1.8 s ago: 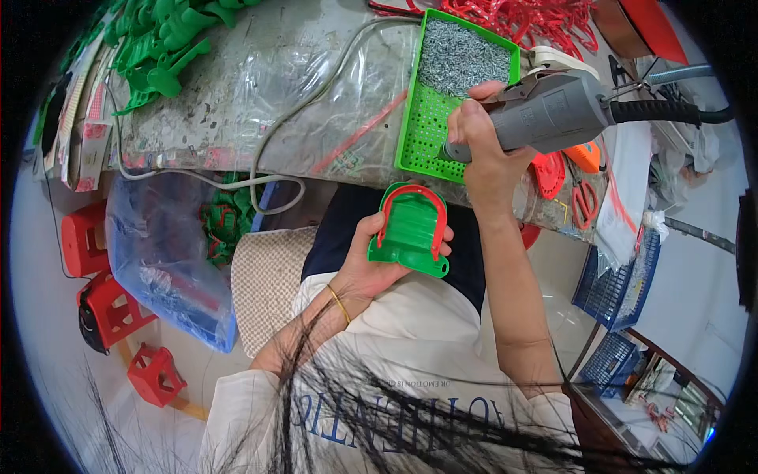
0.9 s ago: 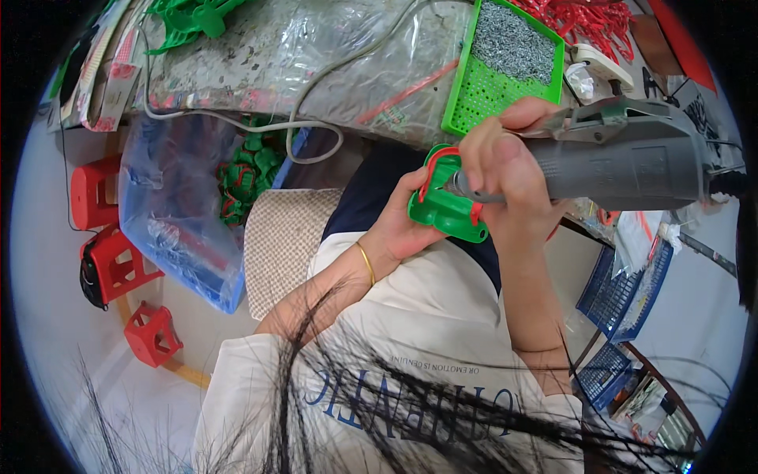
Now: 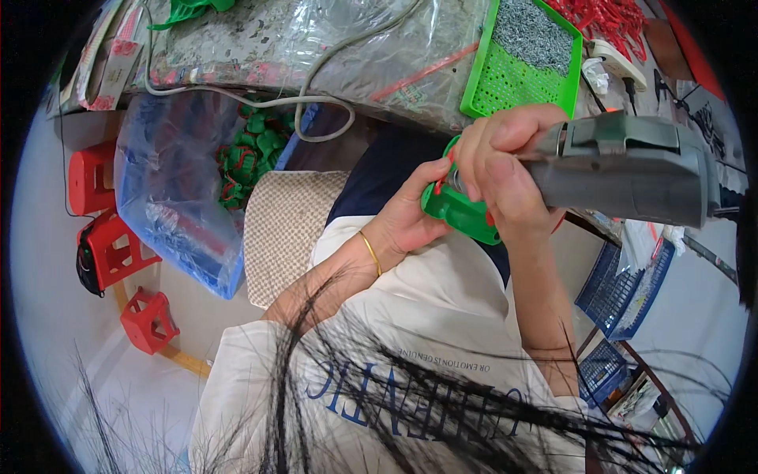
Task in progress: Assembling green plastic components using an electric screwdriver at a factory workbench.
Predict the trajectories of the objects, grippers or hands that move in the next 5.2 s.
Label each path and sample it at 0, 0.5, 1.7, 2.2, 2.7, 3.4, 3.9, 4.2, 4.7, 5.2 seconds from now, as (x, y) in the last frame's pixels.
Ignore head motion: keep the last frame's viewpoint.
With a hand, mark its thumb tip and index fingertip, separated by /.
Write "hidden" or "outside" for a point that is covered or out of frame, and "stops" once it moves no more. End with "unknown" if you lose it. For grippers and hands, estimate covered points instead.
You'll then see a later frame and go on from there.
gray electric screwdriver: (598, 172) (675, 133) hidden hidden hidden hidden hidden hidden hidden hidden
green plastic jaw with red teeth trim: (459, 199) (286, 179) hidden hidden hidden hidden hidden hidden hidden hidden
green plastic jaw shell: hidden hidden (344, 15) (500, 109) (537, 182) (470, 167) (468, 148) (453, 149) (475, 188) (470, 197)
red U-shaped teeth trim: hidden hidden hidden hidden hidden hidden hidden (656, 27) (523, 173) (505, 163)
left hand: (444, 155)/(476, 157) (249, 168)/(299, 141) (320, 33)/(322, 32) (467, 173)/(479, 156) (510, 124)/(530, 128) (447, 108)/(495, 125) (444, 95)/(493, 106) (429, 99)/(481, 112) (448, 133)/(496, 154) (458, 164)/(482, 154)
right hand: (488, 148)/(501, 122) (706, 116)/(690, 69) (566, 120)/(562, 88) (560, 123)/(538, 103) (556, 149)/(551, 134) (565, 1)/outside outside (662, 38)/(666, 36) (546, 160)/(542, 151) (519, 164)/(522, 157)

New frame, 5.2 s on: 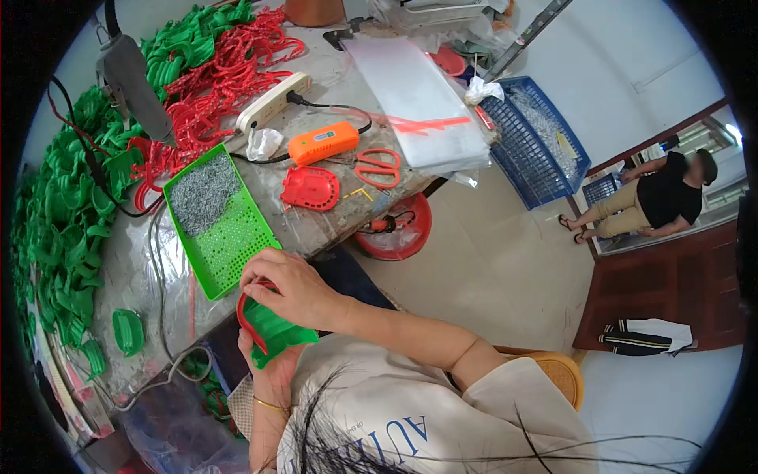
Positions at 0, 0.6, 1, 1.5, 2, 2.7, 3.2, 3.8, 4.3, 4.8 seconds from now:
gray electric screwdriver: (134, 90) (134, 90) (134, 90) (134, 90) (134, 90) (134, 90) (134, 90) (134, 90) (134, 90) (134, 137)
green plastic jaw shell: (275, 327) (278, 316) (289, 305) (273, 314) (274, 314) (276, 317) (276, 329) (274, 329) (270, 328) (266, 323)
red U-shaped teeth trim: (244, 306) (259, 295) (282, 292) (290, 294) (292, 293) (276, 300) (268, 313) (267, 314) (260, 313) (255, 309)
left hand: (237, 331)/(260, 294) (259, 330)/(258, 291) (263, 317)/(283, 286) (254, 334)/(252, 284) (262, 339)/(253, 285) (284, 332)/(253, 287) (243, 339)/(264, 285) (243, 340)/(262, 287) (243, 341)/(258, 288) (237, 331)/(273, 295)
right hand: (250, 296)/(251, 286) (287, 293)/(287, 279) (303, 280)/(302, 273) (297, 285)/(295, 281) (295, 285)/(297, 281) (295, 285)/(297, 282) (290, 309)/(277, 282) (288, 312)/(270, 285) (251, 158)/(261, 122) (152, 139)/(142, 120)

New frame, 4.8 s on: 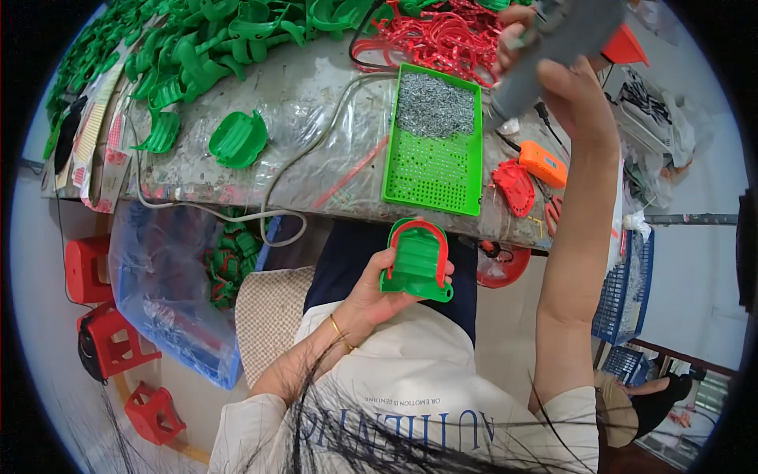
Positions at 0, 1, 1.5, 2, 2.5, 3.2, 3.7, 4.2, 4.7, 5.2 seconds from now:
gray electric screwdriver: (557, 50) (516, 138) (496, 133) (491, 130) (512, 139) (504, 172) (539, 166) (493, 130) (489, 133) (535, 186)
green plastic jaw shell: (417, 260) (413, 252) (410, 250) (409, 252) (408, 250) (408, 253) (405, 254) stops
red U-shaped teeth trim: (418, 241) (414, 235) (411, 233) (409, 234) (407, 232) (409, 234) (405, 236) stops
left hand: (390, 244)/(436, 242) (387, 241)/(434, 239) (385, 237)/(430, 237) (383, 238)/(429, 236) (382, 236)/(428, 234) (381, 241)/(429, 234) (381, 242)/(423, 233) (381, 238)/(426, 236) (378, 236)/(424, 234) (375, 237)/(422, 234)
right hand: (546, 61)/(516, 24) (462, 130)/(468, 119) (440, 129)/(447, 119) (434, 127)/(441, 118) (455, 126)/(461, 115) (438, 163)/(445, 152) (463, 152)/(468, 135) (436, 129)/(443, 119) (434, 132)/(438, 123) (473, 175)/(472, 157)

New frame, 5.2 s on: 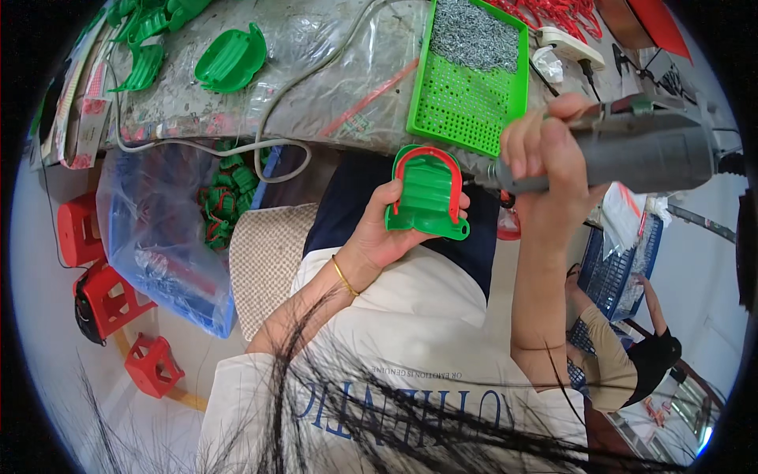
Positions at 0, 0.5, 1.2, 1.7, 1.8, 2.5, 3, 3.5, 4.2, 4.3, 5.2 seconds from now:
gray electric screwdriver: (616, 152) (595, 194) (614, 196) (550, 61) (548, 62) (575, 84) (541, 153) (521, 166) (676, 66) (656, 33) hidden
green plastic jaw shell: (428, 193) (429, 197) (428, 197) (427, 196) (427, 197) (424, 193) (422, 201) (420, 209) (406, 200) (398, 200) hidden
red U-shaped teeth trim: (429, 171) (431, 175) (428, 177) (428, 173) (429, 174) (425, 169) (413, 170) (410, 177) (408, 172) (400, 170) hidden
left hand: (397, 175)/(451, 177) (397, 178)/(450, 176) (397, 181)/(446, 177) (394, 178)/(447, 174) (393, 179)/(449, 179) (386, 164)/(449, 171) (393, 165)/(438, 162) (397, 170)/(439, 168) (366, 171)/(435, 165) (353, 169)/(425, 157) (200, 123)/(198, 112)
right hand: (548, 117)/(546, 95) (519, 166)/(525, 142) (545, 183)/(552, 152) (480, 48)/(488, 40) (478, 49)/(487, 42) (508, 54)/(512, 42) (437, 137)/(447, 108) (424, 158)/(433, 131) (649, 35)/outside outside (634, 52)/(636, 31)

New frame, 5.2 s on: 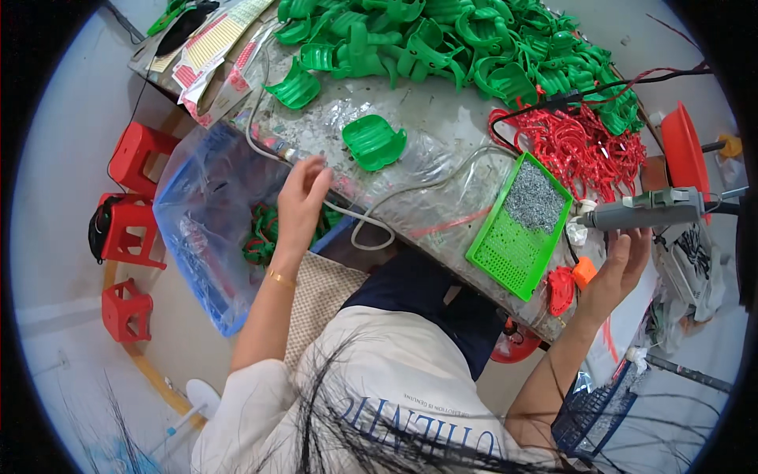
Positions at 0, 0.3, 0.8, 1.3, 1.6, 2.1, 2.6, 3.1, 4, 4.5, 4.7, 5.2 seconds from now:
green plastic jaw shell: (373, 141) (368, 140) (391, 212) (453, 268) (475, 298) (492, 312) (497, 295) (492, 299) (491, 292) (490, 296) (488, 296) (469, 300)
red U-shaped teeth trim: hidden hidden hidden (600, 231) (558, 291) (503, 302) (509, 278) (500, 280) (499, 292) (494, 284) (493, 285) (478, 282)
left hand: (326, 175)/(323, 161) (358, 131)/(336, 111) (373, 202)/(394, 191) (438, 237)/(470, 247) (463, 256)/(489, 279) (498, 288)/(508, 285) (490, 275)/(506, 271) (479, 268)/(500, 273) (484, 301)/(485, 256) (490, 312)/(488, 259) (491, 314)/(489, 261) (453, 276)/(491, 279)
right hand: (626, 237)/(637, 218) (633, 228)/(640, 215) (551, 175)/(559, 173) (612, 228)/(609, 224) (581, 308)/(583, 295) (527, 302)/(520, 299) (523, 269)/(529, 258) (507, 267)/(508, 258) (512, 286)/(512, 280) (508, 286)/(510, 282) (507, 288)/(510, 284) (498, 300)/(501, 274)

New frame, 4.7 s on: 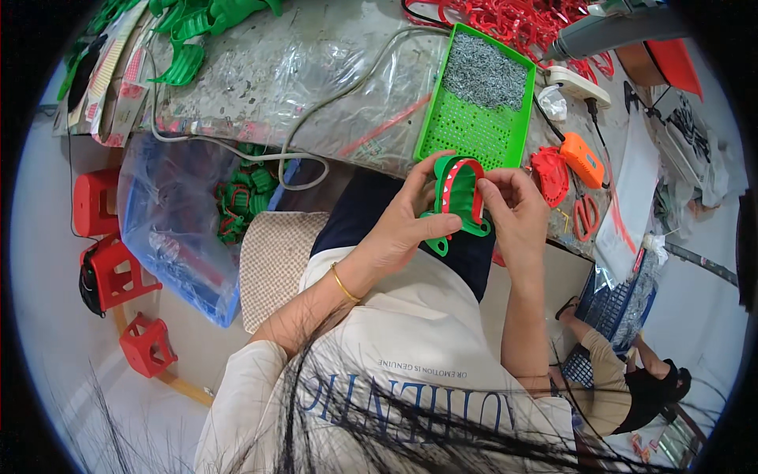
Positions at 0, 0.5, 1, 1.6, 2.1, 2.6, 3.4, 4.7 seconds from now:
gray electric screwdriver: (614, 28) (614, 28) (614, 28) (639, 103) (630, 124) (543, 118) (565, 131) (548, 117)
green plastic jaw shell: (456, 199) (434, 210) (407, 207) (415, 215) (421, 220) (419, 215) stops
red U-shaped teeth trim: (462, 184) (439, 184) (410, 183) (418, 191) stops
left hand: (461, 222)/(449, 155) (398, 185)/(459, 177) (370, 191)/(432, 178) unknown
right hand: (484, 185)/(486, 178) (471, 201)/(468, 168) (530, 141)/(535, 130) (674, 156)/(616, 45) (574, 94)/(569, 65) (483, 101)/(495, 93) (499, 104)/(511, 93) (483, 94)/(495, 84)

